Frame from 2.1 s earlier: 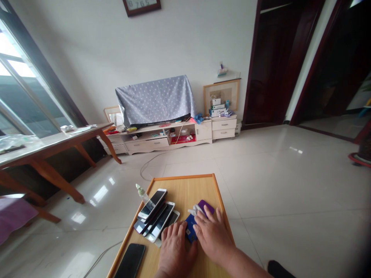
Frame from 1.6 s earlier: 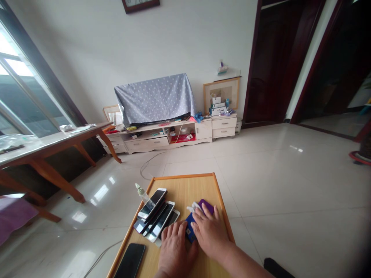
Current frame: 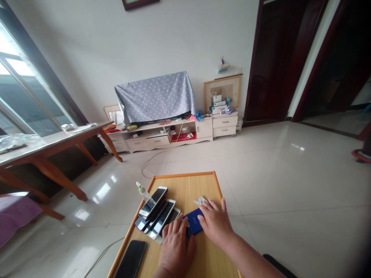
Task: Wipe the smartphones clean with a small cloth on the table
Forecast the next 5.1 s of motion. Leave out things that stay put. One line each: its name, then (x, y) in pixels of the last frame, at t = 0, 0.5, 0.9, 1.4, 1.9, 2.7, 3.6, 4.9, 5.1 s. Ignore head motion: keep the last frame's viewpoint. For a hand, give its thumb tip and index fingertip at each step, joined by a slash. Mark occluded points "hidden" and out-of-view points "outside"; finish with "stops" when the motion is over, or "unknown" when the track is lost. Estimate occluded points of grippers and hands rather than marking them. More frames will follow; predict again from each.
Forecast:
blue-purple smartphone: (197, 221) (200, 225) (198, 229) (196, 227) (197, 222) (196, 224) (193, 228) (195, 226) (195, 225)
small white cloth: (201, 202) (210, 211) (205, 228) (202, 222) (195, 224) (202, 212) (196, 207) (201, 211) (198, 215)
left hand: (190, 237)/(189, 220) (189, 235)/(189, 232) (198, 238)/(193, 226) (197, 245)/(194, 224) (194, 242)/(193, 224) (193, 243)/(193, 224) (193, 242)/(193, 223) stops
right hand: (201, 216)/(197, 206) (210, 225)/(206, 213) (208, 240)/(204, 243) (207, 223)/(204, 222) (200, 230)/(195, 232) (207, 220)/(202, 221) (196, 225)/(193, 211) (203, 236)/(195, 220) (200, 235)/(192, 220)

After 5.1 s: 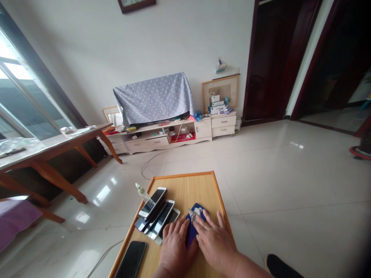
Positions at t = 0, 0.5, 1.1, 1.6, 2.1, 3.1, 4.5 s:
blue-purple smartphone: (194, 224) (193, 219) (193, 218) (193, 220) (191, 221) (192, 217) (191, 216)
small white cloth: (196, 214) (198, 206) (200, 204) stops
white smartphone: (174, 216) (174, 216) (174, 216) (174, 216) (174, 216) (176, 210) (169, 186)
left hand: (193, 239)/(191, 221) (193, 237)/(189, 218) (194, 236)/(187, 218) (193, 236)/(188, 219) (195, 239)/(186, 220) (198, 229)/(191, 213) (189, 189)/(180, 186)
right hand: (199, 234)/(191, 219) (199, 227)/(194, 212) (199, 225)/(196, 209) unknown

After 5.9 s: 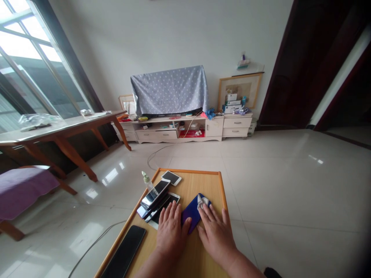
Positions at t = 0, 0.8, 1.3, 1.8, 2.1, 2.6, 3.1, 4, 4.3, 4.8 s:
white smartphone with patterned back: (169, 205) (176, 196) (180, 194) (179, 195) (181, 192) (183, 191) (182, 185) (152, 209) (167, 175) (182, 169)
left hand: (190, 220)/(182, 206) (190, 204)/(188, 193) (184, 210)/(180, 197) (183, 212)/(181, 200) (186, 206)/(183, 197) (189, 199)/(183, 193) (182, 194)/(183, 193) (143, 209)/(146, 208) (160, 181)/(162, 179) (176, 175)/(180, 169)

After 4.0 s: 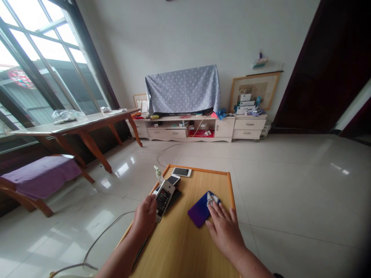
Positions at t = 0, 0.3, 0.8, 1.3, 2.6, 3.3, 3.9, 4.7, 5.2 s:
small white cloth: (212, 199) (211, 199) (212, 197) (211, 196) (211, 199) (202, 210) stops
white smartphone with patterned back: (163, 200) (178, 171) (191, 166) (189, 171) (181, 173) stops
white smartphone with rose-gold back: (172, 181) (172, 181) (172, 181) (172, 181) (172, 181) (172, 181) (162, 188) (137, 217) (134, 235)
left hand: (158, 198)/(159, 198) (172, 175)/(174, 173) (186, 171)/(190, 166) (185, 175)/(190, 173) (190, 203)/(189, 195) (147, 238)/(143, 224) (156, 204)/(157, 195) (120, 227)/(128, 219) (111, 247)/(118, 239)
right hand: (210, 221)/(208, 205) (209, 221)/(208, 205) (210, 220)/(207, 203) (209, 219)/(206, 202) (210, 220)/(207, 204) (202, 235)/(199, 217) stops

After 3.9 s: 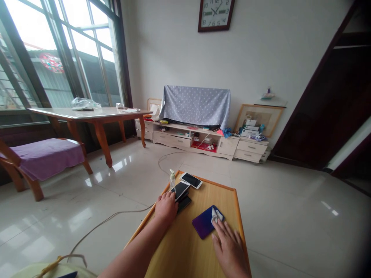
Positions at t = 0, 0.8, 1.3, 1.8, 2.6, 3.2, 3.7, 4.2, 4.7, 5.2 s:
blue-purple smartphone: (206, 222) (206, 222) (206, 222) (206, 222) (206, 222) (206, 222) (206, 222) (196, 232) (193, 245) (190, 249)
small white cloth: (216, 215) (217, 215) (217, 217) (217, 217) (218, 218) (219, 218) (218, 219) (206, 226) (203, 250) (196, 260)
white smartphone with rose-gold back: (180, 189) (159, 211) (154, 228) (147, 227) (150, 228) stops
left hand: (177, 203)/(177, 195) (153, 215)/(153, 211) (143, 232)/(142, 228) (144, 246)/(136, 233) (146, 253)/(144, 234) (160, 256)/(164, 238) (179, 275)/(184, 252) outside/(184, 248) outside/(182, 264) outside/(183, 275)
right hand: (217, 237)/(213, 222) (217, 237)/(214, 223) (218, 239)/(214, 223) (219, 240)/(214, 224) (219, 240)/(214, 224) (214, 238)/(215, 225) (214, 232)/(215, 221) (198, 246)/(201, 230) (204, 273)/(197, 256) (203, 263)/(196, 256)

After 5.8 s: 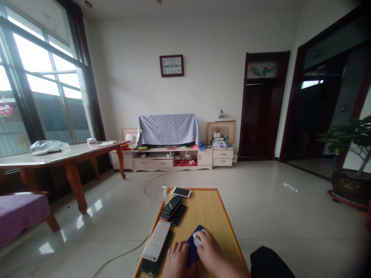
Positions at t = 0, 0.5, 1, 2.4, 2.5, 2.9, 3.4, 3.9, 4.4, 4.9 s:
blue-purple smartphone: (193, 246) (198, 236) (201, 235) (203, 235) (203, 235) (202, 236) (199, 237) (200, 237) stops
small white cloth: (198, 238) hidden hidden (198, 235) (197, 235) (198, 235) (205, 226) (202, 232) (199, 235) hidden
left hand: (192, 263)/(192, 249) (192, 256)/(192, 246) (191, 251)/(195, 251) (198, 257)/(195, 240) (198, 256)/(194, 240) (195, 254)/(191, 239) stops
right hand: (201, 243)/(196, 237) (193, 243)/(190, 246) (194, 244)/(191, 244) (201, 251)/(195, 239) (202, 251)/(195, 239) (199, 249)/(195, 238) (206, 234)/(202, 228) (203, 240)/(199, 233) (200, 244)/(197, 235) (199, 246)/(196, 237)

